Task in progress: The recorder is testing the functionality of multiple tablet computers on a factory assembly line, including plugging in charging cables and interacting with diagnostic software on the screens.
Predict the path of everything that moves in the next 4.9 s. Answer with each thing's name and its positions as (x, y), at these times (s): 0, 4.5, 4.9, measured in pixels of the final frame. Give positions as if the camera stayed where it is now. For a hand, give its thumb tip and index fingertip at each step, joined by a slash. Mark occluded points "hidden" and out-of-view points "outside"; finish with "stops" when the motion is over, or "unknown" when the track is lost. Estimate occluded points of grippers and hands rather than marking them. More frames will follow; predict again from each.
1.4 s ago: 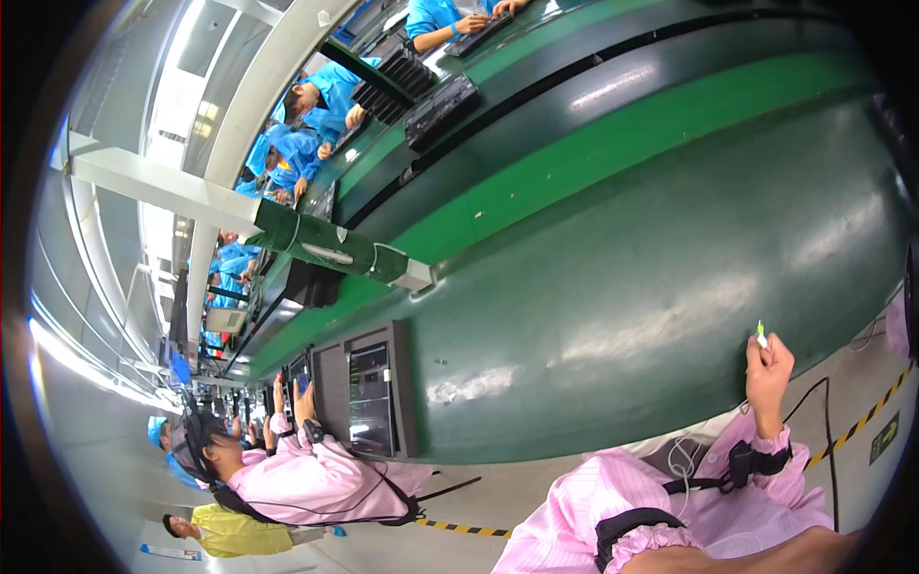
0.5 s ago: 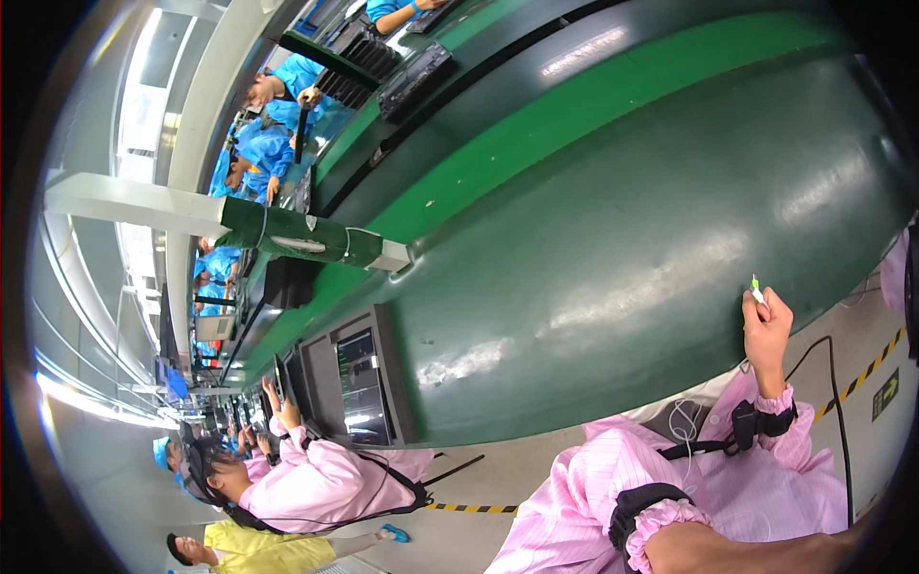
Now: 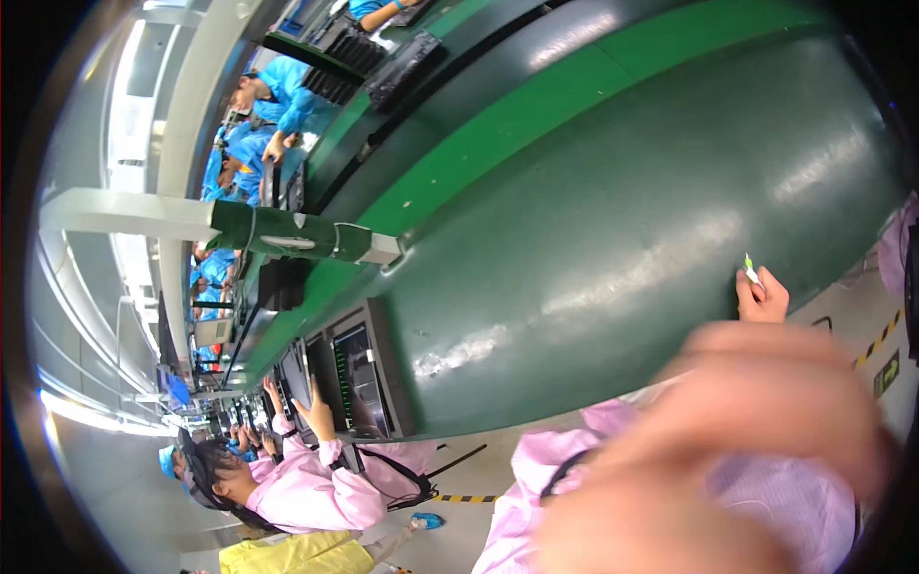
right hand: (741, 275)/(755, 298) (719, 261)/(719, 264) (715, 258)/(716, 253)

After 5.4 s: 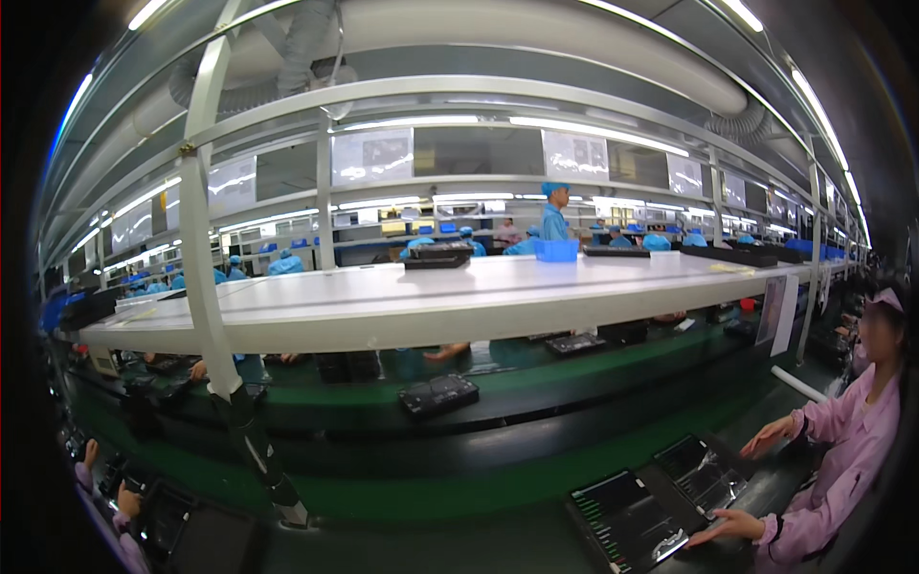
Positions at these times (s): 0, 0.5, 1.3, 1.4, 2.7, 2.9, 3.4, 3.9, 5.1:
black cable with green plug: hidden outside (650, 569) (648, 569) outside outside stops
white earphone cable with plug: hidden outside (657, 572) (656, 572) outside outside outside outside outside
black tablet with protective film: (627, 522) (627, 522) (624, 522) (622, 522) outside stops
black tablet with protective film: (701, 475) (701, 475) (701, 475) (700, 476) outside stops
dark gray foam tray: (668, 495) (668, 495) (667, 496) (666, 496) outside stops
left hand: outside (581, 558)/(562, 546) (583, 532)/(579, 533) (581, 532)/(578, 532) (405, 551)/(386, 529) (431, 548)/(414, 528) (442, 561)/(424, 539) outside/(423, 542) (580, 533)/(555, 515)
right hand: outside outside outside (640, 573)/outside outside outside outside outside outside

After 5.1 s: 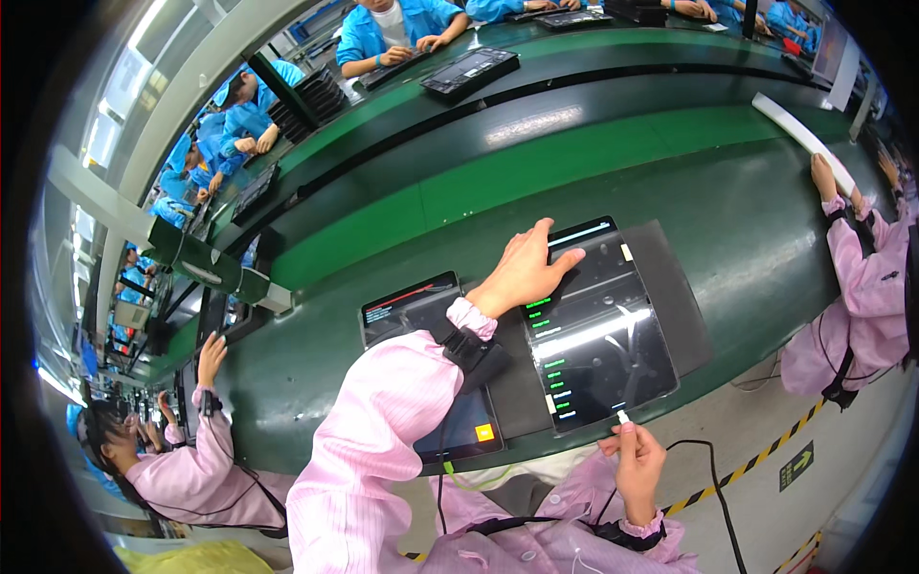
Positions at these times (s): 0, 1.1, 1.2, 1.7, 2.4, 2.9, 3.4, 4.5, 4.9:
white earphone cable with plug: (623, 418) (621, 421) (621, 421) (621, 421) (621, 421) (621, 421) (621, 421) (621, 421) (577, 456)
dark gray foam tray: (517, 366) (517, 366) (517, 366) (517, 366) (517, 366) (517, 366) (517, 366) (458, 374) (451, 345)
left hand: (579, 255)/(548, 223) (571, 313)/(542, 218) (548, 303)/(518, 223) (555, 426)/(522, 374) (354, 394)/(325, 386) (446, 404)/(417, 372) (563, 428)/(513, 376) (344, 409)/(352, 397) (468, 435)/(429, 396)
right hand: (625, 425)/(611, 431) outside outside (565, 549)/(555, 547) (595, 523)/(577, 500) (562, 548)/(532, 534) (561, 554)/(539, 535) (649, 385)/(667, 363) (597, 456)/(600, 458)

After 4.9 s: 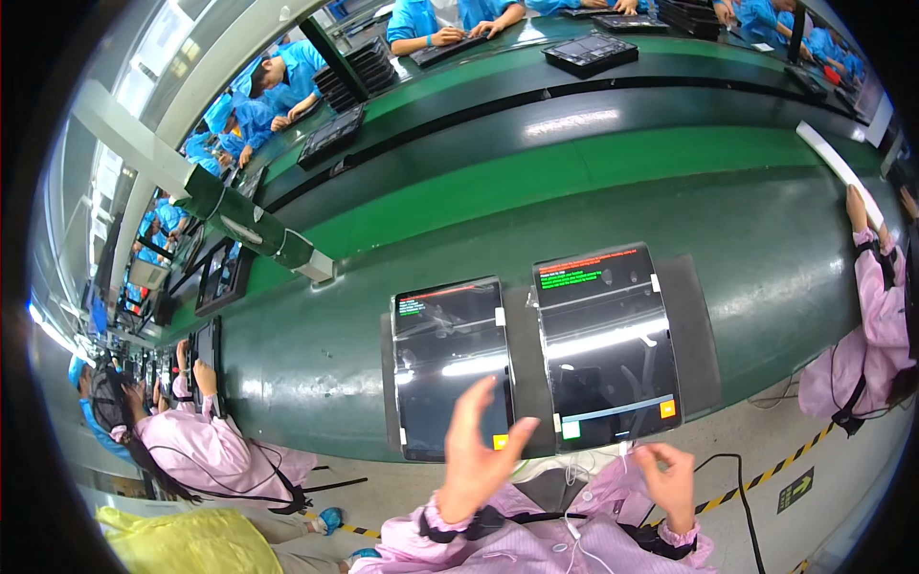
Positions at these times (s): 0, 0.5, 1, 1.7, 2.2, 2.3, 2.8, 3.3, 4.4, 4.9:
black cable with green plug: (457, 468) (457, 468) (457, 468) (457, 468) (457, 468) (457, 468) (457, 468) (457, 468) (465, 479) (546, 464)
white earphone cable with plug: (625, 449) (621, 449) (618, 449) (618, 448) (618, 447) (618, 447) (616, 447) (617, 446) (468, 468) (495, 477)
left hand: (526, 422)/(491, 378) (567, 425)/(532, 370) (554, 369)/(530, 341) (549, 360)/(531, 339) (543, 357)/(537, 345) (541, 357)/(535, 345) (545, 359)/(534, 345) (572, 425)/(543, 355) (444, 463)/(370, 396) (450, 463)/(382, 403)

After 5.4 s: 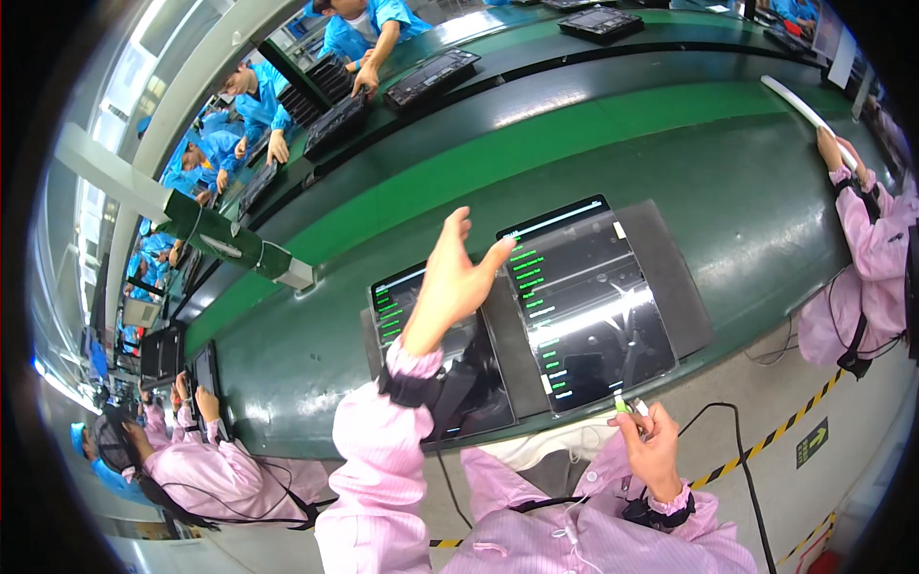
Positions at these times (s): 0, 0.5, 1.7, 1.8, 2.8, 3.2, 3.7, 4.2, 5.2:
white earphone cable with plug: (640, 408) (642, 400) (468, 442) (468, 442) stops
left hand: (507, 244)/(461, 209) (561, 255)/(514, 210) (414, 285)/(381, 256) (415, 285)/(384, 256) (431, 352)/(397, 265) (393, 324)/(355, 281) (419, 413)/(383, 364) (428, 419)/(386, 364) (403, 369)/(384, 343)
right hand: (622, 415)/(642, 433) (620, 408)/(636, 425) (473, 459)/(488, 470) (474, 458)/(490, 469) (497, 482)/(495, 468) (506, 549)/(493, 548) (488, 515)/(475, 510) (490, 519)/(472, 510) (504, 493)/(490, 480)

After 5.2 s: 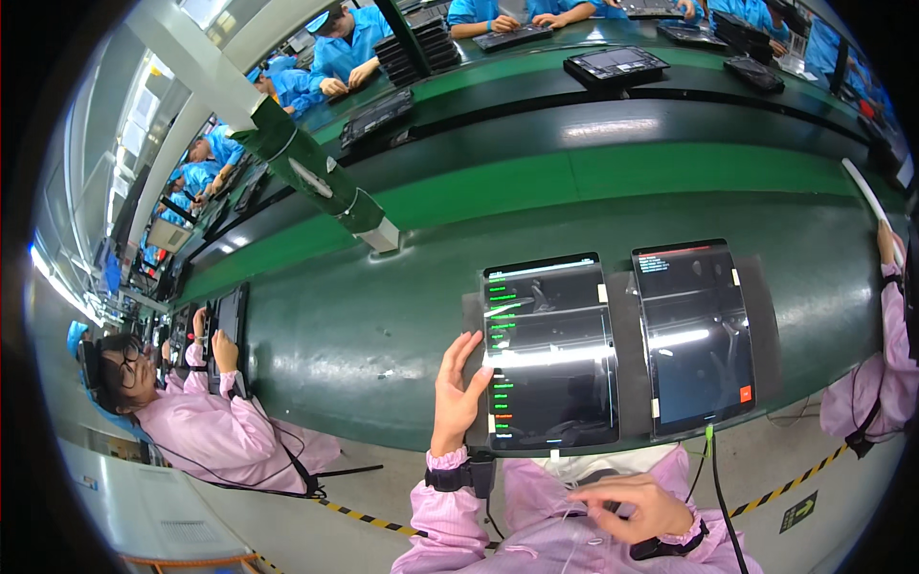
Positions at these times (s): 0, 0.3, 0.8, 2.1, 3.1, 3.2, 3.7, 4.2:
black cable with green plug: (709, 430) (709, 430) (709, 430) (709, 430) (709, 430) (702, 433) (745, 443) (787, 357)
white earphone cable with plug: (554, 455) (555, 456) (554, 454) (557, 454) (725, 431) (710, 434) (749, 452) (790, 364)
left hand: (490, 368)/(469, 335) (492, 368)/(469, 334) (491, 368)/(471, 335) (507, 425)/(472, 366) (680, 440)/(648, 382) (679, 431)/(643, 375) (686, 438)/(646, 374) (468, 388)/(427, 377)
right hand: (591, 513)/(580, 500) (565, 474)/(568, 466) (554, 464)/(560, 467) (552, 466)/(562, 471) (710, 440)/(717, 453) (691, 442)/(701, 454) (727, 451)/(732, 467) (782, 364)/(785, 387)

